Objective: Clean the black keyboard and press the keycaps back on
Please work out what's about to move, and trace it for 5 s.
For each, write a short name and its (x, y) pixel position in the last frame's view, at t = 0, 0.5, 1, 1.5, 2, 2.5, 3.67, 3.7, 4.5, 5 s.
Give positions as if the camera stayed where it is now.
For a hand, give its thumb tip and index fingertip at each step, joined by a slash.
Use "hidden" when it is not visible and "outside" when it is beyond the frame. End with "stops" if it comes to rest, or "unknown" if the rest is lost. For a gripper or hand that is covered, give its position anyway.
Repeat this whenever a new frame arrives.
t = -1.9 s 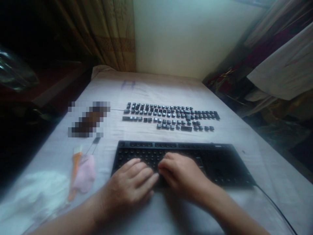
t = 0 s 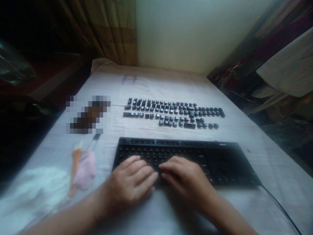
small black keycap: (161, 123) (161, 123) (161, 123) (161, 123) (161, 123) (161, 123) (161, 123) (161, 123) (160, 123) (161, 151)
left hand: (154, 184)/(158, 177) (154, 184)/(160, 177) (155, 183)/(159, 175) (155, 183)/(159, 175) (155, 184)/(159, 176) (152, 182)/(158, 175) (138, 172)/(147, 169) (139, 172)/(147, 169) (139, 173)/(148, 169) (142, 174)/(150, 170)
right hand: (165, 171)/(158, 169) (164, 171)/(157, 170) (165, 166)/(162, 170) (164, 167)/(162, 173) (166, 165)/(164, 169) (167, 161)/(164, 165) (199, 125)/(195, 123) (196, 124)/(192, 123) (161, 124)/(159, 122) (163, 153)/(161, 150)

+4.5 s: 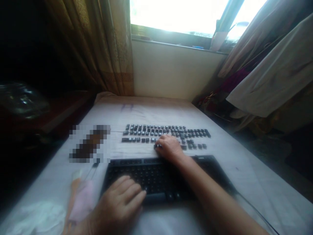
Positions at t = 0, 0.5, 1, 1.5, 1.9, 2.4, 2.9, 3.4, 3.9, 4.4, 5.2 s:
small black keycap: (156, 147) (158, 175) (155, 187) (154, 188) (154, 188) (154, 190) (155, 187) hidden hidden hidden hidden
small black keycap: (161, 146) (161, 146) (161, 146) (161, 146) (161, 146) (161, 146) (161, 146) (161, 146) (161, 146) (160, 146) (162, 180)
left hand: (138, 200)/(146, 195) (141, 200)/(148, 196) (147, 206)/(153, 194) (148, 204)/(153, 193) (148, 203)/(153, 194) (147, 201)/(152, 195) (147, 202)/(153, 195) (144, 200)/(152, 195) (144, 201)/(151, 195) (144, 201)/(152, 194) (147, 202)/(153, 194)
right hand: (157, 147)/(155, 146) (160, 177)/(158, 174) (158, 190)/(154, 188) (156, 185)/(153, 189) (155, 185)/(154, 189) (155, 185)/(154, 191) (159, 182)/(156, 187) (162, 173)/(160, 179) (165, 146)/(162, 148) (162, 147)/(160, 145) (165, 182)/(161, 179)

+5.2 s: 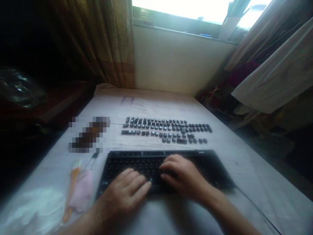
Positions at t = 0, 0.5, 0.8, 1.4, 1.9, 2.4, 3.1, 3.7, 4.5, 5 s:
small black keycap: (161, 172) (160, 179) (159, 180) (160, 180) (160, 179) (160, 179) (160, 179) (176, 157) (160, 175) (160, 177)
left hand: (145, 192)/(151, 185) (150, 195)/(156, 186) (150, 196)/(156, 185) (150, 196)/(155, 187) (150, 197)/(156, 190) (151, 200)/(157, 190) (151, 200)/(157, 190) (143, 194)/(152, 189) (143, 197)/(153, 190) (149, 196)/(159, 189)
right hand: (163, 174)/(160, 171) (162, 182)/(159, 180) (161, 182)/(158, 181) (162, 182)/(160, 182) (162, 180)/(162, 184) (163, 181)/(161, 183) (162, 180)/(159, 179) (179, 164)/(177, 162) (163, 180)/(158, 178) (162, 179)/(161, 182)

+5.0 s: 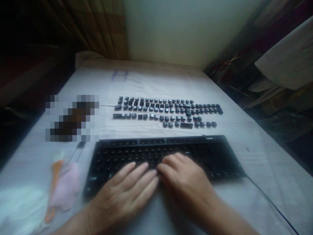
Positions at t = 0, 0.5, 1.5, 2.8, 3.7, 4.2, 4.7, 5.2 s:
small black keycap: (165, 124) (165, 124) (165, 124) (165, 124) (165, 124) (165, 124) (164, 125) (170, 144)
right hand: (162, 170)/(160, 174) (162, 171)/(157, 170) (166, 168)/(158, 168) (168, 166)/(162, 170) (177, 148)/(171, 151) (169, 123)/(166, 123) (167, 125)/(164, 124) (171, 146)/(168, 143)

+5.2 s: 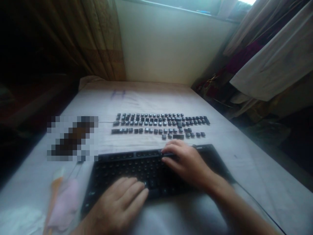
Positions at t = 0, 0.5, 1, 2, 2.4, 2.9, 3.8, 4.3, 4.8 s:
small black keycap: (163, 155) (161, 183) (162, 182) (160, 182) (160, 182) (160, 180) hidden hidden hidden
left hand: (137, 202)/(147, 194) (139, 207)/(151, 196) (153, 202)/(161, 189) (151, 200)/(161, 189) (153, 199)/(160, 188) (152, 200)/(159, 188) (149, 201)/(159, 189) (150, 198)/(158, 189) (150, 198)/(158, 188)
right hand: (164, 157)/(161, 154) (165, 185)/(160, 183) (164, 184)/(160, 183) (164, 182)/(160, 183) (162, 183)/(159, 184) (163, 177)/(160, 183) (171, 165)/(168, 168) (174, 144)/(169, 144) (166, 137)/(164, 134)

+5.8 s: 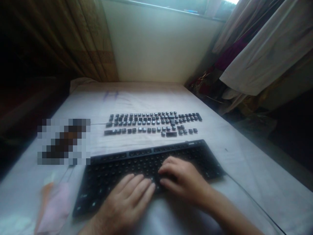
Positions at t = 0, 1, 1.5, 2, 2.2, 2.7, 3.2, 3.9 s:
left hand: (146, 202)/(155, 189) (150, 197)/(159, 184) (150, 196)/(158, 184) (150, 196)/(158, 184) (150, 196)/(158, 184) (150, 195)/(158, 184) (146, 193)/(157, 183) (135, 196)/(146, 187)
right hand: (164, 180)/(159, 177) (162, 180)/(158, 179) (164, 179)/(159, 179) (162, 179)/(158, 180) (162, 179)/(157, 179) (161, 177)/(157, 182) (200, 141)/(199, 136) (197, 142)/(194, 144)

